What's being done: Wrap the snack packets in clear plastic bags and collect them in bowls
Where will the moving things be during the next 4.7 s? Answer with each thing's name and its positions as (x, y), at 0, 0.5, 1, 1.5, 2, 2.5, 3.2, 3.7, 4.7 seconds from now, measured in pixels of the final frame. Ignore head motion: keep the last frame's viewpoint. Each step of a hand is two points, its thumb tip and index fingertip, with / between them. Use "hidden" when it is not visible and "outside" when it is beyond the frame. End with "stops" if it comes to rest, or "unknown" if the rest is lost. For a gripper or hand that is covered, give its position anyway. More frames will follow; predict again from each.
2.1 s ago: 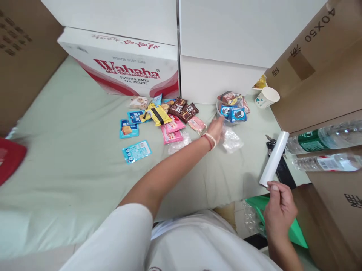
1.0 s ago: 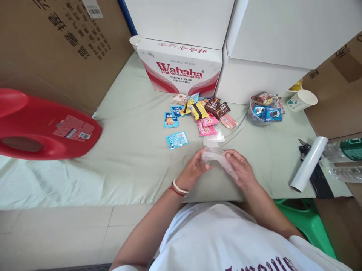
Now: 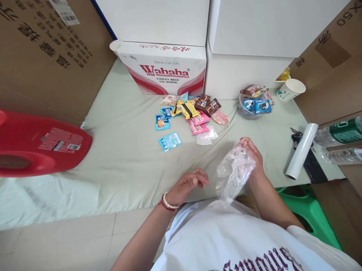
clear plastic bag: (234, 172) (221, 178) (213, 163) (211, 166) (212, 157) (225, 139) (212, 163) (211, 163) (210, 170)
left hand: (202, 181)/(209, 183) (211, 164)/(212, 166) (200, 156)/(201, 158) (194, 170)/(195, 176) (206, 159)/(201, 157) unknown
right hand: (242, 142)/(241, 146) (230, 147)/(229, 151) (230, 146)/(228, 150) (225, 148)/(223, 151) (231, 146)/(229, 149) (274, 138)/(272, 136) (216, 150)/(218, 150) (225, 192)/(218, 191) (212, 105)/(201, 98)

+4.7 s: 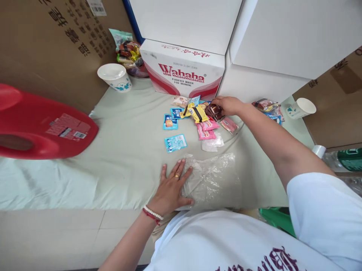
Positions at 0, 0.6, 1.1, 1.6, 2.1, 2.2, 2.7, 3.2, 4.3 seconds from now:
clear plastic bag: (212, 178) (214, 177) (212, 186) (205, 174) (204, 173) (204, 170) (207, 170) (202, 171) (215, 170)
brown snack packet: (212, 109) (236, 131) (211, 164) (203, 175) (206, 175) stops
left hand: (192, 199)/(192, 168) (198, 197)/(195, 168) (198, 205)/(190, 169) (184, 200)/(195, 188) (178, 186)/(180, 188) (179, 174)/(178, 178) (185, 167)/(170, 148) (180, 165)/(179, 163) (202, 173)/(209, 171)
right hand: (223, 113)/(213, 104) (230, 145)/(228, 137) (218, 172)/(215, 161) (206, 181)/(203, 168) (231, 194)/(229, 195) (230, 175)/(229, 176) (200, 146)/(198, 143) (201, 153)/(198, 144) (208, 188)/(200, 188)

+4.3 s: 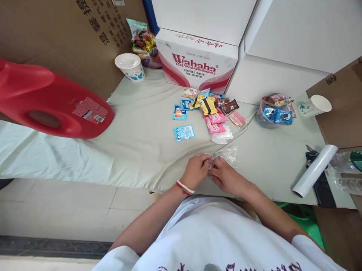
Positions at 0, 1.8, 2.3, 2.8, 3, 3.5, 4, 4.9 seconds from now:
clear plastic bag: (221, 159) (218, 163) (302, 102) (285, 104) stops
brown snack packet: (212, 163) (219, 163) (301, 103) (284, 104) stops
white paper cup with blue pattern: (130, 67) (130, 67) (130, 67) (130, 67) (130, 67) (130, 67) (130, 67) (180, 123)
left hand: (207, 161)/(214, 160) (217, 163)/(218, 155) (202, 166)/(198, 160) (199, 171)/(198, 167) (196, 170)/(197, 166) (200, 169)/(204, 170) (171, 141)/(175, 141) (168, 138)/(176, 133)
right hand: (212, 175)/(205, 175) (216, 171)/(216, 157) (311, 100)/(313, 99) (304, 95)/(310, 94) (255, 116)/(252, 115) (238, 147)/(239, 149) (232, 143)/(231, 142) (203, 140)/(198, 134)

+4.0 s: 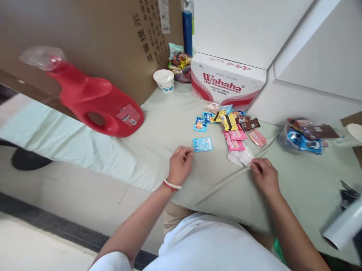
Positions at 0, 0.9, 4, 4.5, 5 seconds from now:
white paper cup with blue pattern: (165, 81) (201, 135) hidden hidden hidden
pink plastic bowl: (182, 75) (182, 75) (182, 75) (179, 82) (188, 121)
bunch of assorted snack packets: (179, 60) (179, 60) (179, 60) (174, 69) (187, 121)
crumpled wad of whitish plastic bags: hidden (199, 136) (268, 127) stops
left hand: (190, 152)/(194, 152) (189, 149)/(196, 145) (177, 88)/(176, 89) (181, 84)/(176, 88) (177, 145)/(180, 143)
right hand: (251, 164)/(249, 162) (224, 157)/(220, 151) unknown

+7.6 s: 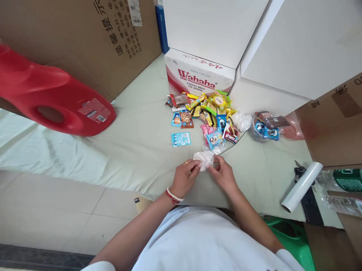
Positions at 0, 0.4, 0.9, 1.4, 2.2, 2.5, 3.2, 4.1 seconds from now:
pink plastic bowl: (293, 128) (293, 128) (293, 128) (293, 128) (293, 128) (293, 128) (293, 128) (262, 175)
clear plastic bag: (204, 160) (197, 161) (200, 177) (223, 178) (209, 182) (218, 173) (199, 159) (202, 157)
left hand: (199, 165)/(202, 166) (188, 161)/(183, 164) (192, 164)/(184, 169) (219, 168)/(213, 168) (200, 171)/(194, 177) (207, 170)/(207, 171) (191, 156)/(185, 158) (195, 158)/(187, 158)
right hand: (210, 166)/(211, 160) (211, 167)/(213, 165) (224, 164)/(225, 168) (247, 179)/(244, 182) (230, 166)/(229, 172) (231, 165)/(228, 170) (289, 142)/(291, 141) (273, 209)/(267, 204)

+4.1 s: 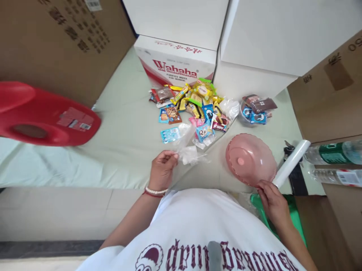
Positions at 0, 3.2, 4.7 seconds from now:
pink plastic bowl: (251, 160) (258, 118) (257, 120)
clear plastic bag: (187, 153) (181, 159) (206, 159)
left hand: (179, 156)/(174, 155) (174, 162)/(169, 161) (196, 166)/(192, 155)
right hand: (259, 188)/(254, 185) (268, 130)/(267, 133) (217, 158)/(215, 159)

